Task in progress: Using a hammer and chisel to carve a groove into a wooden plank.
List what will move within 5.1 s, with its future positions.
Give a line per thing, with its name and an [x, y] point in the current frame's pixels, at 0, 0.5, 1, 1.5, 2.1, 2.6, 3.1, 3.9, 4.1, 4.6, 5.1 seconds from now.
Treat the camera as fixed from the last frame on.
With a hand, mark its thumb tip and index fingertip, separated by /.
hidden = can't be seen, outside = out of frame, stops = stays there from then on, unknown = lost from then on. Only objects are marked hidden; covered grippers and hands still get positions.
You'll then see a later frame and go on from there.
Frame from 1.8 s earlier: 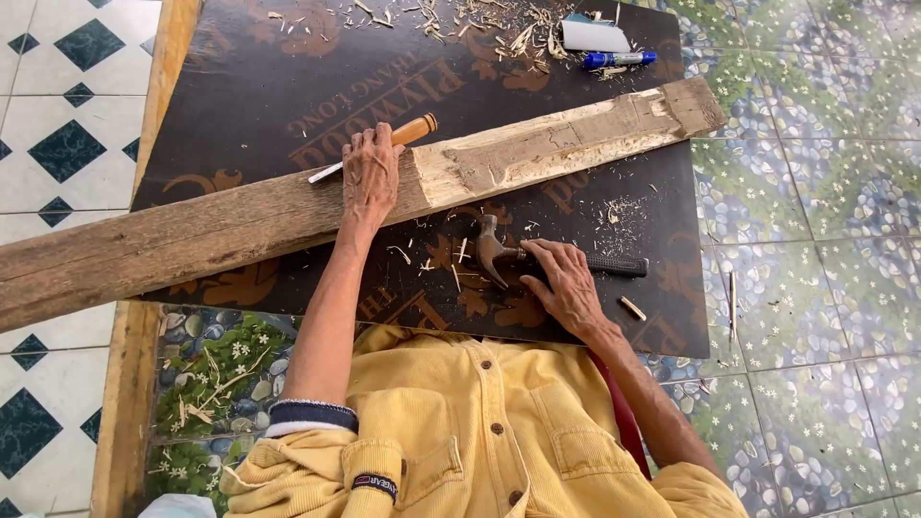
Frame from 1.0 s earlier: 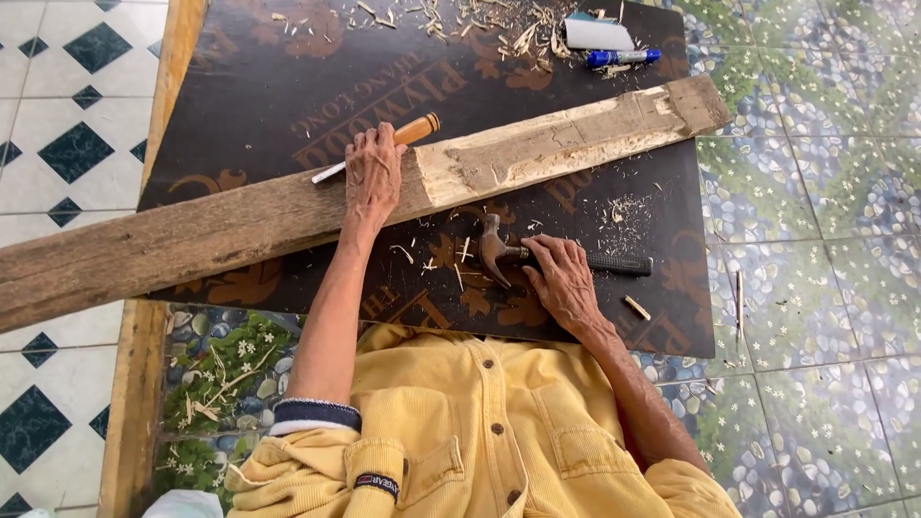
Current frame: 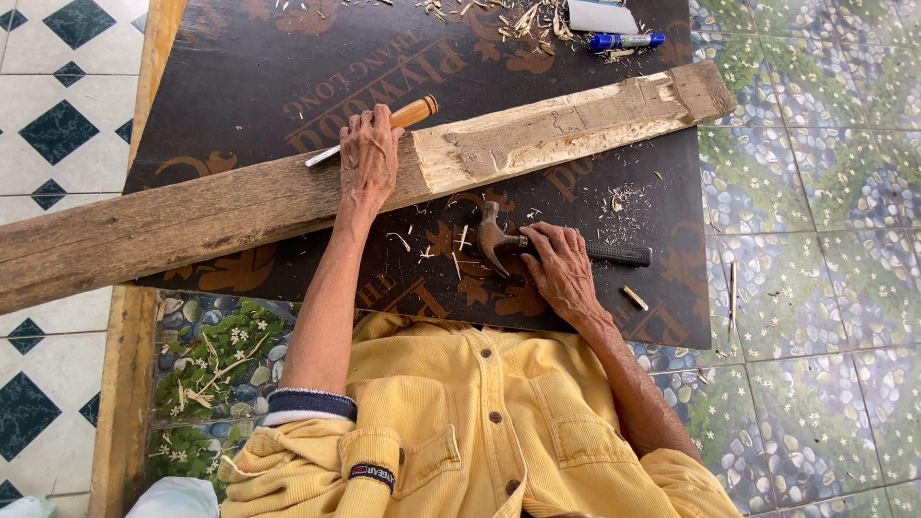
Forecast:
wood-handled chisel: [376, 131] [374, 129] [376, 132] [375, 132] [375, 132] [374, 132] [376, 133] [379, 118] [402, 76] [430, 89] [415, 98]
left hand: [403, 128]/[387, 127] [401, 127]/[386, 127] [405, 132]/[388, 132] [404, 130]/[388, 129] [404, 128]/[387, 129] [403, 129]/[387, 129] [403, 128]/[387, 127] [401, 116]/[393, 110] [417, 69]/[408, 55] [448, 81]/[446, 74] [438, 95]/[430, 83]

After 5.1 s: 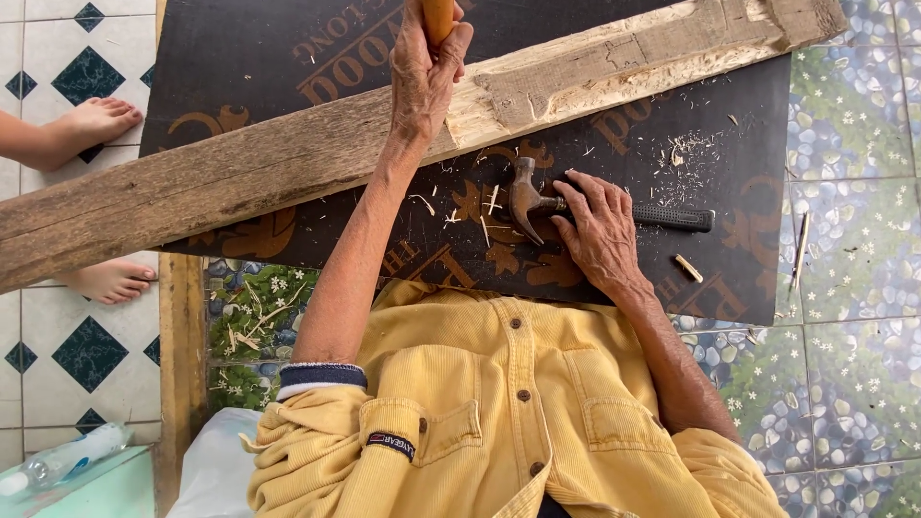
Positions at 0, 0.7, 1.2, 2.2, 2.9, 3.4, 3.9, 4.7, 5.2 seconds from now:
wood-handled chisel: [439, 36] [439, 45] [432, 50] [416, 92] [415, 95] [420, 92] [420, 89] [418, 89] [413, 95]
left hand: [466, 30]/[457, 15] [467, 32]/[439, 15] [457, 52]/[398, 32] [448, 100]/[443, 82] [462, 98]/[444, 79] [464, 95]/[447, 67] [466, 92]/[448, 59] [464, 93]/[450, 69] [459, 99]/[444, 81]

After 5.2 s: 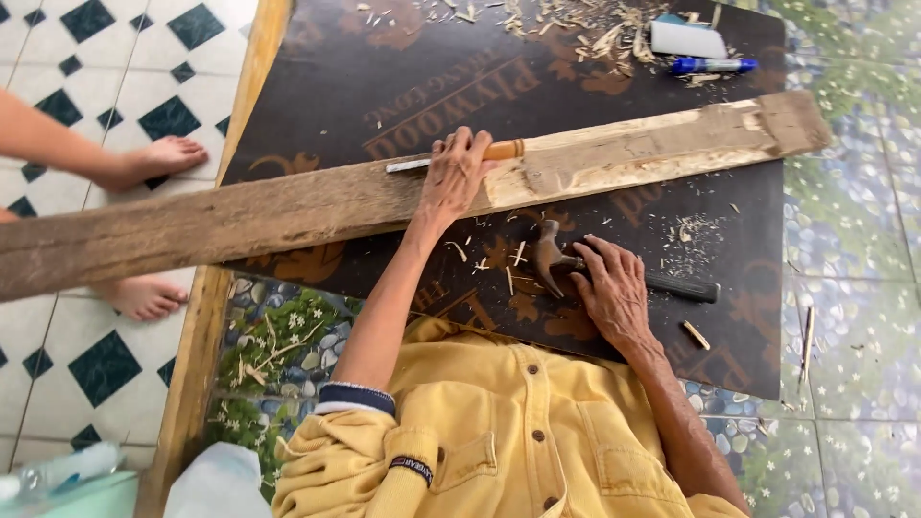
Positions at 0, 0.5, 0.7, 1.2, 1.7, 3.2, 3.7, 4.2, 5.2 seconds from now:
wood-handled chisel: [459, 157] [457, 156] [457, 156] [457, 155] [458, 155] [463, 158] [463, 158] [463, 158] [483, 122]

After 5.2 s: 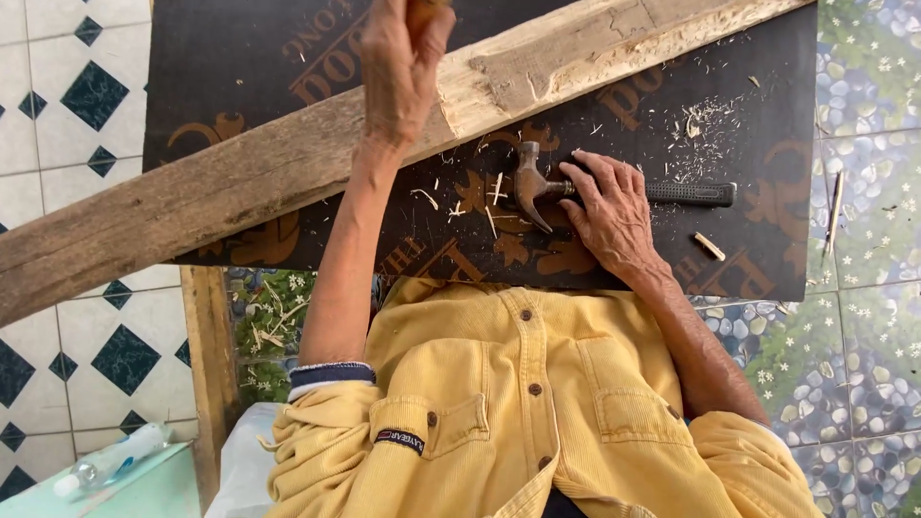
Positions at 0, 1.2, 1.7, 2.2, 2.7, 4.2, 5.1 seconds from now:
wood-handled chisel: [422, 32] [434, 53] [461, 37] [466, 48] stops
left hand: [439, 15]/outside [457, 13]/[453, 42] [508, 11]/[486, 25] [515, 12]/[494, 39] [516, 13]/[494, 38] [524, 19]/[499, 42] [514, 14]/[492, 37]
right hand: [564, 199]/[565, 163] [564, 196]/[564, 162] [563, 198]/[567, 160] [563, 197]/[564, 163] [563, 197]/[563, 164] [577, 190]/[600, 129] [558, 199]/[562, 161]

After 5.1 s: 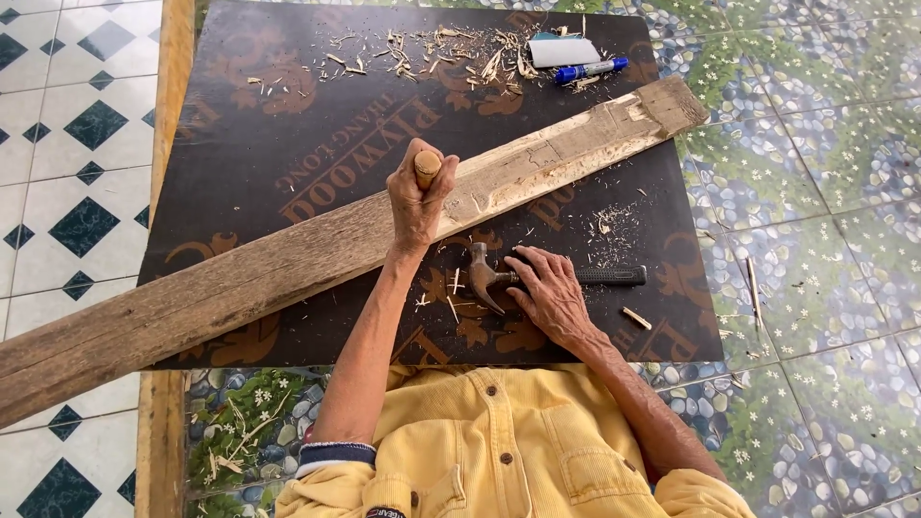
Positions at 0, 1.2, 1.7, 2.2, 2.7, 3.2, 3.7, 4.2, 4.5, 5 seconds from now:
wood-handled chisel: [426, 176] [422, 159] [402, 154] [397, 158] [406, 156] [417, 154] [409, 155] [413, 158] [413, 156] [422, 159]
left hand: [457, 155]/[443, 170] [447, 141]/[435, 151] [428, 138]/[419, 130] [421, 139]/[396, 165] [428, 144]/[418, 149] [444, 139]/[430, 151] [438, 136]/[426, 150] [441, 138]/[428, 152] [442, 139]/[428, 151] [451, 143]/[436, 155]

